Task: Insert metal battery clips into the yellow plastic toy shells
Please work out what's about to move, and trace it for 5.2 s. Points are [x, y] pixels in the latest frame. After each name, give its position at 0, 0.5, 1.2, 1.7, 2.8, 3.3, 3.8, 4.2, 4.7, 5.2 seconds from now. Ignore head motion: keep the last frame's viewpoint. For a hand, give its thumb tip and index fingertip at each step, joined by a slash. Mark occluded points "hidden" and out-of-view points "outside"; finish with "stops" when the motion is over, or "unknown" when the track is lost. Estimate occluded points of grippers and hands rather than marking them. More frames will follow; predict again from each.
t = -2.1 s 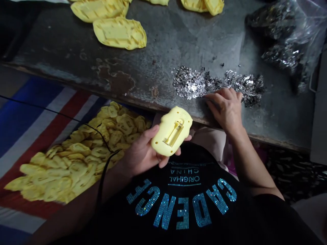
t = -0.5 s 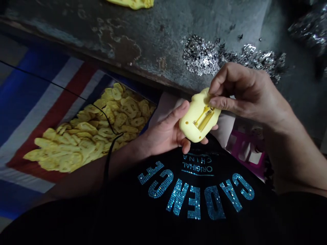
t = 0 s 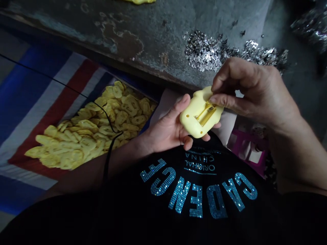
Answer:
yellow plastic toy shell: [202, 112] [200, 110] [203, 114] [204, 115] [212, 110] [212, 122] [211, 124] [208, 120] [215, 119] [233, 130]
small metal battery clip: [210, 108] [211, 101] [212, 105] [214, 108] hidden [223, 115] [220, 118] [217, 116] hidden hidden
left hand: [190, 89]/[215, 103] [191, 87]/[217, 101] [197, 93]/[218, 105] [201, 98]/[220, 103] [212, 126]/[213, 103] [210, 105]/[224, 116] [209, 111]/[223, 118] [202, 104]/[220, 114] [218, 122]/[216, 110] [230, 159]/[239, 120]
right hand: [204, 99]/[217, 96] [219, 109]/[208, 103] [218, 119]/[209, 107] [224, 117]/[215, 109] [212, 110]/[221, 114] [221, 98]/[231, 84] [220, 101]/[234, 96] [220, 115]/[222, 113] [219, 122]/[226, 97] [224, 140]/[256, 113]

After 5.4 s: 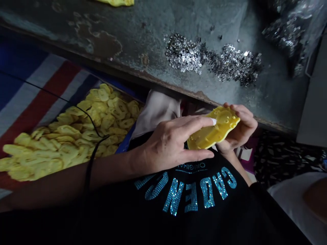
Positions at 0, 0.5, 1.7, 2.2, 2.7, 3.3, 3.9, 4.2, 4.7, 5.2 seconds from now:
yellow plastic toy shell: [214, 127] [206, 115] hidden hidden hidden hidden hidden hidden hidden hidden
yellow plastic toy shell: hidden hidden outside outside [200, 103] [187, 110] [186, 103] [189, 105] [189, 110] [189, 111]
small metal battery clip: hidden hidden hidden hidden hidden hidden [217, 89] [213, 97] [208, 99] [207, 100]
left hand: [214, 156]/[218, 126] [197, 142]/[194, 123] [103, 19]/[119, 42] [136, 52]/[145, 65] [194, 103]/[193, 92] [184, 102]/[186, 103] [184, 95]/[186, 100] [188, 100]/[189, 104] [186, 105]/[193, 105] [187, 104]/[194, 105]
right hand: [202, 137]/[233, 110] [201, 134]/[231, 104] outside outside [221, 104]/[213, 101] [227, 94]/[226, 91] [218, 92]/[218, 93] [214, 101]/[212, 101] [211, 106]/[203, 103] [212, 108]/[205, 102]

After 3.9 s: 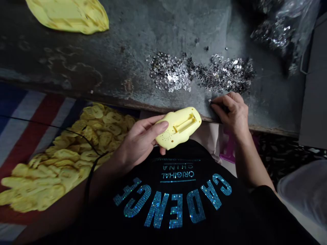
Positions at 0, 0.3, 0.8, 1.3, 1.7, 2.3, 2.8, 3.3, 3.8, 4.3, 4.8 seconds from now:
yellow plastic toy shell: [178, 127] [182, 131] [182, 138] [182, 138] [184, 137] [191, 138] [209, 165] [208, 167] [187, 154] [164, 127] [154, 133]
small metal battery clip: [210, 101] [206, 118] [200, 122] [200, 123] [202, 123] hidden hidden hidden hidden hidden hidden
left hand: [174, 122]/[179, 122] [179, 129]/[182, 127] [177, 136]/[186, 129] [178, 134]/[187, 128] [178, 134]/[188, 127] [190, 157]/[190, 127] [205, 215]/[217, 140] [203, 215]/[218, 148] [189, 158]/[183, 144] [167, 151]/[151, 105] [150, 125]/[153, 111]
right hand: [212, 104]/[212, 106] [208, 122]/[205, 122] [205, 128]/[196, 129] [206, 129]/[198, 127] [211, 131]/[200, 125] [202, 135]/[202, 118] [217, 150]/[221, 135] [217, 153]/[223, 136] [194, 154]/[195, 125] [168, 138]/[168, 133] [194, 92]/[190, 91]

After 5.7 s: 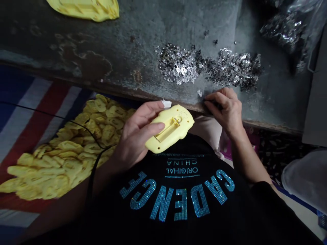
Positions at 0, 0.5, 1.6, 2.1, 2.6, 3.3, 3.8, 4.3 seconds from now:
yellow plastic toy shell: [169, 129] [173, 129] [177, 144] [178, 144] [179, 143] [181, 141] [184, 137] [210, 133]
small metal battery clip: [205, 100] [206, 111] [187, 136] [187, 134] [188, 133] [186, 133] hidden hidden
left hand: [168, 123]/[167, 105] [172, 127]/[172, 106] [177, 134]/[182, 119] [180, 134]/[184, 119] [182, 133]/[184, 118] [179, 130]/[183, 118] [189, 139]/[186, 114] [209, 160]/[205, 126]
right hand: [207, 102]/[205, 102] [208, 111]/[208, 108] [188, 143]/[194, 131] [186, 141]/[191, 129] [190, 136]/[192, 131] [183, 136]/[193, 126] [187, 141]/[189, 114] [208, 135]/[218, 108]

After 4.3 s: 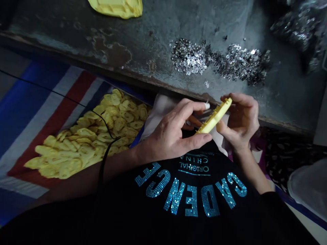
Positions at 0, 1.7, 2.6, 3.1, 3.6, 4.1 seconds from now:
yellow plastic toy shell: [214, 117] [219, 120] [168, 97] [175, 100] [175, 101] [186, 107]
small metal battery clip: hidden hidden [163, 107] [170, 109] [170, 110] [181, 113]
small metal battery clip: hidden hidden [176, 90] [183, 93] [184, 94] [193, 100]
left hand: [212, 139]/[210, 109] [211, 147]/[215, 129] [149, 87]/[182, 95] [152, 84]/[190, 98] [152, 83]/[192, 100] [173, 85]/[201, 105]

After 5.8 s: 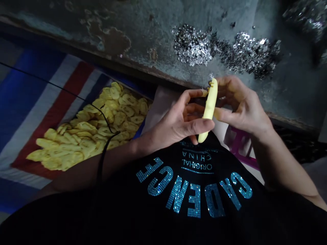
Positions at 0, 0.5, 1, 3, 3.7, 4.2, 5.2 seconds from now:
yellow plastic toy shell: [208, 109] [229, 118] [204, 99] hidden hidden hidden hidden
yellow plastic toy shell: outside outside outside [188, 119] [195, 127] [193, 119] [190, 118]
small metal battery clip: hidden hidden hidden hidden hidden [246, 80] [245, 91]
left hand: [211, 123]/[209, 96] [223, 149]/[227, 114] [197, 128]/[198, 101] [183, 118]/[189, 108] [198, 125]/[201, 109] [192, 115]/[200, 99] [193, 110]/[196, 100]
right hand: [207, 117]/[208, 89] [227, 128]/[246, 95] [199, 104]/[212, 62] [234, 84]/[231, 86] [240, 84]/[241, 76] [249, 84]/[245, 81] [249, 97]/[248, 94]

